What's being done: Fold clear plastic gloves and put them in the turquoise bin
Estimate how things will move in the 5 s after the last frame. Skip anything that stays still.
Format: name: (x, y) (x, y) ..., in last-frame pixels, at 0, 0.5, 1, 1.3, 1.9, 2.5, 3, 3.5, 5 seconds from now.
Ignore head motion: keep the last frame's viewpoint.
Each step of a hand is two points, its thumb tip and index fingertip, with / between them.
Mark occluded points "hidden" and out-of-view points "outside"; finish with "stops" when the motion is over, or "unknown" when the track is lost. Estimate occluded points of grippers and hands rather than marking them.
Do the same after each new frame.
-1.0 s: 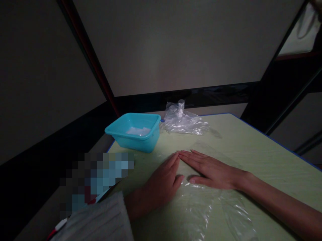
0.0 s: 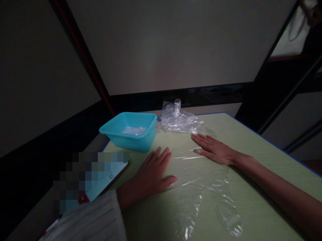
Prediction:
left hand: (173, 179)/(171, 154) (187, 212)/(186, 172) unknown
right hand: (196, 152)/(189, 138) (182, 165)/(173, 150) (190, 161)/(182, 148) (198, 152)/(190, 140) (194, 166)/(182, 152) (195, 169)/(185, 149) (198, 156)/(190, 141) (198, 154)/(190, 140) (201, 149)/(194, 141)

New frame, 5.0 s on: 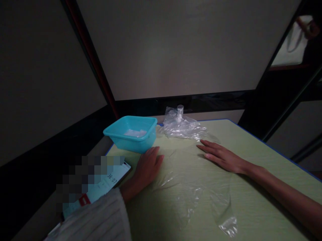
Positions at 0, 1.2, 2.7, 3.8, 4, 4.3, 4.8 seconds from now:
clear plastic glove: (194, 177) (191, 174) (190, 147) (201, 175) (198, 177) (198, 177) (194, 186)
left hand: (159, 157)/(161, 150) (157, 151)/(160, 153) (171, 161)/(167, 164) (172, 199)/(168, 198) (166, 204)/(163, 202) (157, 218)/(153, 213) (173, 186)/(176, 184)
right hand: (204, 156)/(197, 147) (207, 148)/(204, 148) unknown

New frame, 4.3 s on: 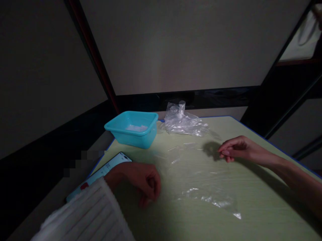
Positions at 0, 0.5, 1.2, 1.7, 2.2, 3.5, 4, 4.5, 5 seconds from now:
clear plastic glove: (197, 173) (195, 180) (193, 183) (194, 187) (193, 187) stops
left hand: (158, 209)/(154, 205) (174, 180)/(176, 178) (192, 212)/(191, 173) (168, 160)/(168, 156) (170, 160)/(170, 161) (167, 161)/(167, 151) (166, 157)/(164, 156) (164, 153)/(165, 147) (174, 149)/(170, 145)
right hand: (222, 152)/(217, 155) (201, 162)/(194, 157) (193, 191)/(184, 157) (205, 196)/(189, 156) unknown

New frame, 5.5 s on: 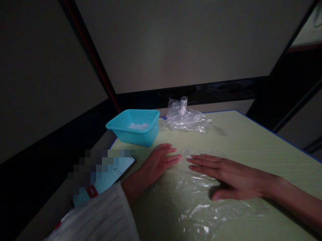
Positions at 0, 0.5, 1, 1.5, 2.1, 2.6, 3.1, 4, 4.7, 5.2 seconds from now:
clear plastic glove: (198, 186) (197, 186) (198, 187) (197, 185) (196, 179) (196, 172) (197, 170) stops
left hand: (171, 149)/(170, 146) (170, 148)/(175, 142) (173, 149)/(173, 135) (186, 170)/(187, 151) (179, 159)/(176, 146) (187, 168)/(182, 150) (186, 172)/(182, 152) (184, 175)/(181, 151) (207, 213)/(194, 168) (207, 215)/(194, 168)

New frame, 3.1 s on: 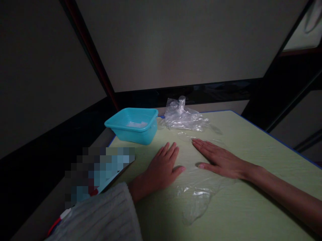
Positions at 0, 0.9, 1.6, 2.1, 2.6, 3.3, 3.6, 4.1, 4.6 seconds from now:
left hand: (183, 169)/(179, 150) (182, 171)/(178, 148) (202, 207)/(191, 165) (202, 208)/(191, 165) (203, 213)/(191, 164) (202, 202)/(190, 164) (200, 203)/(190, 164) (198, 205)/(195, 166) unknown
right hand: (197, 167)/(191, 144) (217, 148)/(210, 129) (196, 179)/(186, 151) (205, 167)/(195, 142) (211, 160)/(200, 139) (199, 177)/(186, 153) (216, 176)/(203, 151) (239, 168)/(224, 147) (245, 182)/(225, 147)

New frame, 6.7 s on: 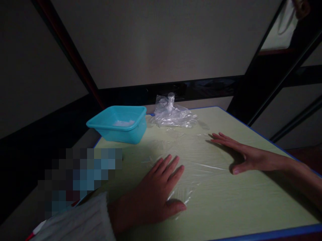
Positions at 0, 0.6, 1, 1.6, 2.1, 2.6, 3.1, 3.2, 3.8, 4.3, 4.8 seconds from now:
left hand: (183, 210)/(184, 170) (182, 211)/(185, 170) (181, 211)/(185, 170) (182, 210)/(184, 170) (182, 212)/(185, 169) (186, 224)/(183, 168) (171, 234)/(171, 213) (166, 224)/(170, 214) (163, 230)/(168, 218) (173, 191)/(170, 194) (171, 178)/(180, 167)
right hand: (229, 172)/(211, 140) (228, 167)/(211, 138) (208, 178)/(192, 144) (221, 178)/(204, 142) (235, 181)/(212, 139) (228, 172)/(212, 135) (227, 167)/(213, 134) (227, 167)/(212, 134) (226, 167)/(211, 135) (225, 166)/(211, 136) (225, 163)/(212, 137)

